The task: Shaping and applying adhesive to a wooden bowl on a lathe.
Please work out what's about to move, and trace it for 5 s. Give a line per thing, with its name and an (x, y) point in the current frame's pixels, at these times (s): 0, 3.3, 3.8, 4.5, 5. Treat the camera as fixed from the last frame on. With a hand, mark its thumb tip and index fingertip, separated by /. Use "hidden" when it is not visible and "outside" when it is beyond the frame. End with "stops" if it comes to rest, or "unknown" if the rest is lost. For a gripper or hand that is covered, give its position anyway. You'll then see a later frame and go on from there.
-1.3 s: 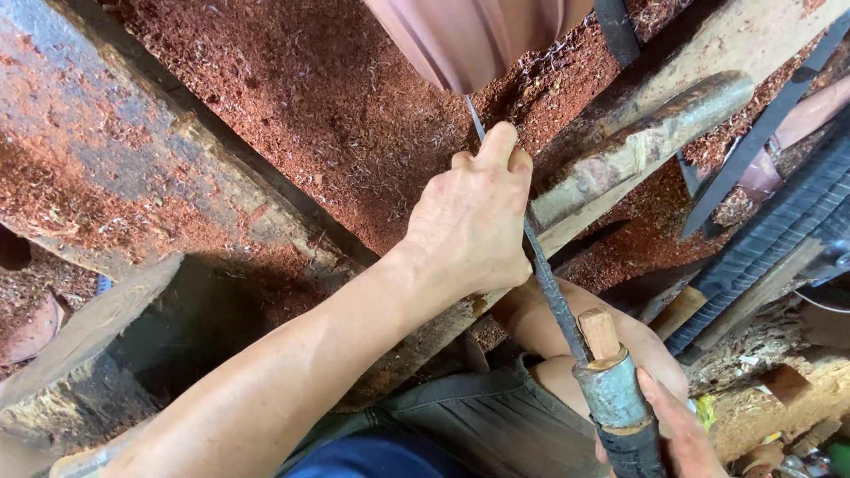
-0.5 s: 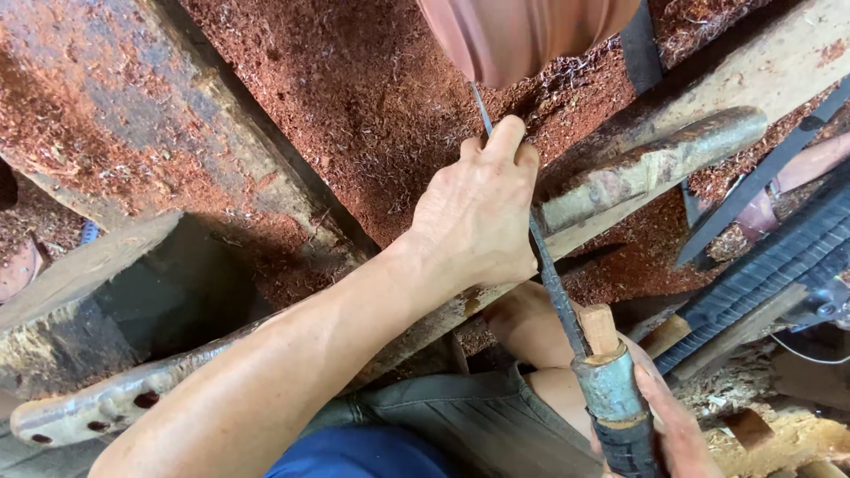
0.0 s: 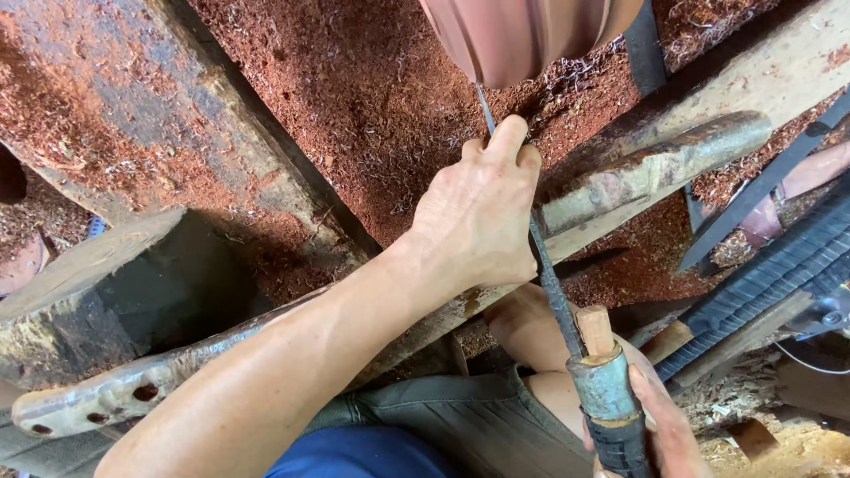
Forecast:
long turning chisel with black-wrapped wooden handle: (594, 369) (579, 355) (582, 362) (589, 369) (584, 377)
left hand: (510, 239)/(510, 171) (510, 221)/(516, 155) (510, 223)/(515, 162) (516, 231)/(527, 161) (528, 244)/(542, 167)

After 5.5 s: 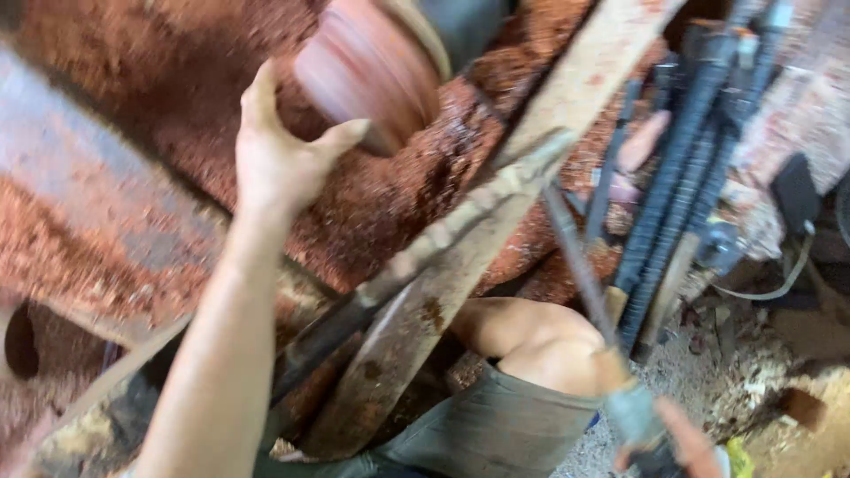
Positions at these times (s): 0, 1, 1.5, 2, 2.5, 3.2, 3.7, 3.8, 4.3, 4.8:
long turning chisel with black-wrapped wooden handle: (624, 398) (793, 343) (646, 296) (721, 202) stops
flat round-nosed steel scraper: (608, 166) (608, 166) (608, 166) (602, 180) (587, 198) (466, 199) (440, 165) stops
notched wooden tool-rest bar with holes: (359, 305) (359, 305) (359, 305) (359, 305) (333, 309) (344, 314) stops
left hand: (359, 127)/(272, 56) (332, 149)/(281, 98) (341, 120)/(317, 107) (433, 162)/(350, 157) (455, 237)/(426, 212) (453, 171)/(459, 166) (431, 137)/(441, 135) stops
right hand: outside/(695, 409) outside/(832, 366) (616, 386)/(663, 366) (573, 239)/(599, 205) (590, 280)/(603, 239) (515, 271)/(505, 264) (478, 239)/(476, 206) stops

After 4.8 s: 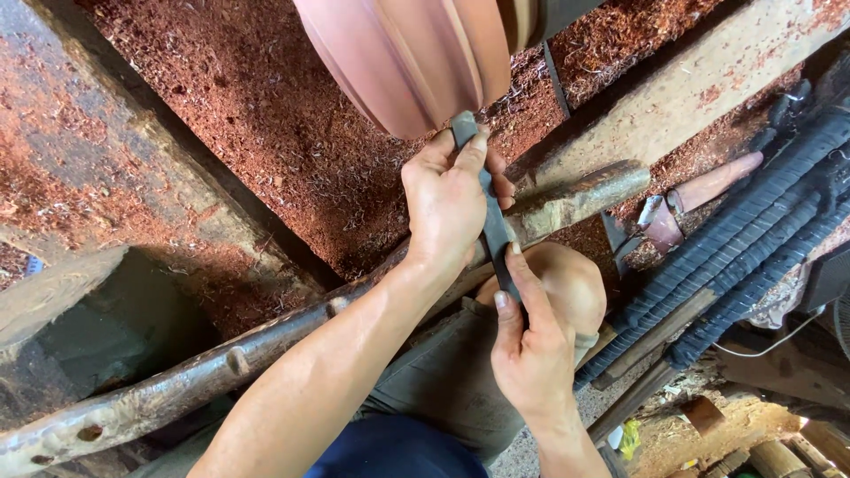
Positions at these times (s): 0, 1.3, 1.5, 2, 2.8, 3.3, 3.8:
flat round-nosed steel scraper: (490, 210) (476, 205) (475, 206) (464, 211) (327, 292) (309, 266) (297, 264)
left hand: (480, 134)/(494, 135) (476, 135)/(489, 130) (472, 134)/(483, 132) (471, 131)/(486, 134) (416, 173)/(419, 169) (423, 172)/(419, 164) (419, 159)/(422, 156)
right hand: (503, 292)/(512, 252) (504, 291)/(514, 247) (502, 290)/(511, 245) (499, 289)/(506, 248) (449, 334)/(454, 284) (439, 335)/(445, 285) (440, 335)/(449, 285)

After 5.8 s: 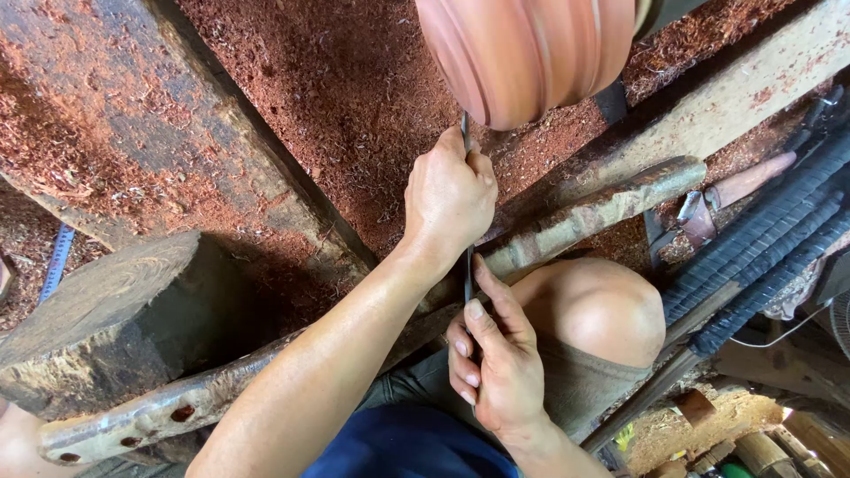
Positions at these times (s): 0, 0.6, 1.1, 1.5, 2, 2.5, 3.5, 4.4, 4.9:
flat round-nosed steel scraper: (467, 226) (467, 225) (467, 222) (467, 220) (470, 221) (471, 221) (519, 250) (676, 196) (676, 196)
long turning chisel with black wrap and tan handle: (744, 226) (744, 226) (744, 226) (744, 226) (744, 226) (744, 226) (744, 226) (684, 284) (655, 242)
left hand: (474, 151)/(474, 154) (476, 141)/(471, 148) (473, 157)/(476, 153) (473, 156)/(470, 149) (476, 156)/(472, 155) (476, 153)/(470, 153) (461, 137)/(436, 100) (384, 101)/(380, 54) (366, 115)/(359, 62)
right hand: (474, 308)/(477, 261) (470, 309)/(474, 264) (471, 307)/(474, 262) (474, 307)/(475, 261) (477, 305)/(475, 260) (479, 305)/(476, 259) (512, 350)/(517, 297) (616, 335)/(661, 331) (624, 342)/(654, 336)

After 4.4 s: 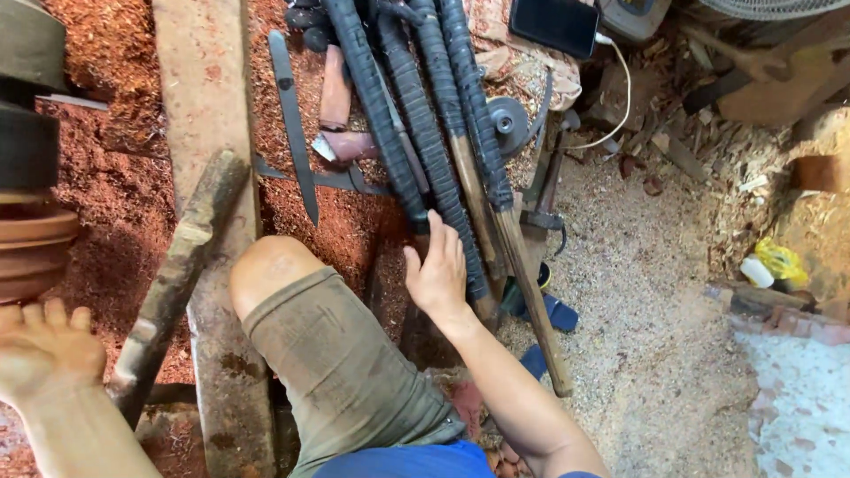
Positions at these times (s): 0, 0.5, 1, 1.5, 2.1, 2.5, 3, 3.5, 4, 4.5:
flat square-ended steel scraper: hidden hidden hidden hidden hidden hidden (404, 96) (330, 186) (233, 244) (167, 249)
notched wooden tool-rest bar with holes: (130, 385) (130, 385) (130, 385) (134, 396) (139, 386) (159, 388) (181, 424) (258, 408) (290, 394) (290, 394)
narrow steel blade with short brown handle: (405, 143) (405, 143) (405, 143) (405, 143) (373, 96) (358, 101) (369, 88) stops
long turning chisel with black wrap and tan handle: (396, 162) (358, 86) stops
left hand: outside/(10, 279) outside (122, 358)/(80, 348) (146, 349)/(106, 339) (148, 346)/(109, 339) (153, 349)/(108, 342) (163, 408)/(102, 390) (201, 410)/(165, 416) (156, 236)/(177, 222) (89, 234)/(106, 223)
right hand: (403, 248)/(430, 209) (434, 241)/(445, 213) (426, 191)/(434, 165) (422, 199)/(430, 165) (386, 184)/(403, 145) (374, 101)/(397, 77) (420, 133)/(415, 123) (380, 238)/(357, 209) (304, 268)/(274, 232) (220, 266)/(192, 240)

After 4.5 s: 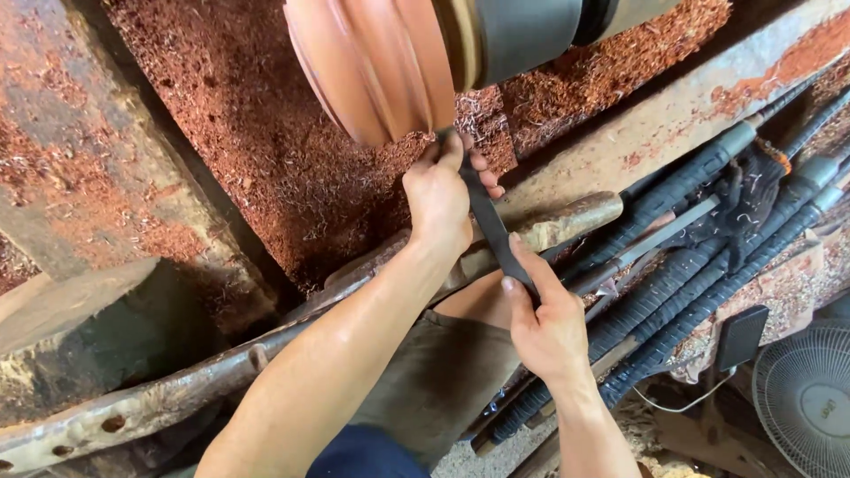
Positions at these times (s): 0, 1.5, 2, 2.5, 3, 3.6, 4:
flat square-ended steel scraper: (487, 219) (488, 215) (481, 214) (470, 228) (471, 229) (482, 226) (487, 225)
right hand: (508, 281)/(515, 241) (509, 277)/(514, 237) (501, 285)/(505, 240) (482, 294)/(490, 250) (481, 297)/(487, 256) (495, 296)/(498, 254) (504, 288)/(510, 243)

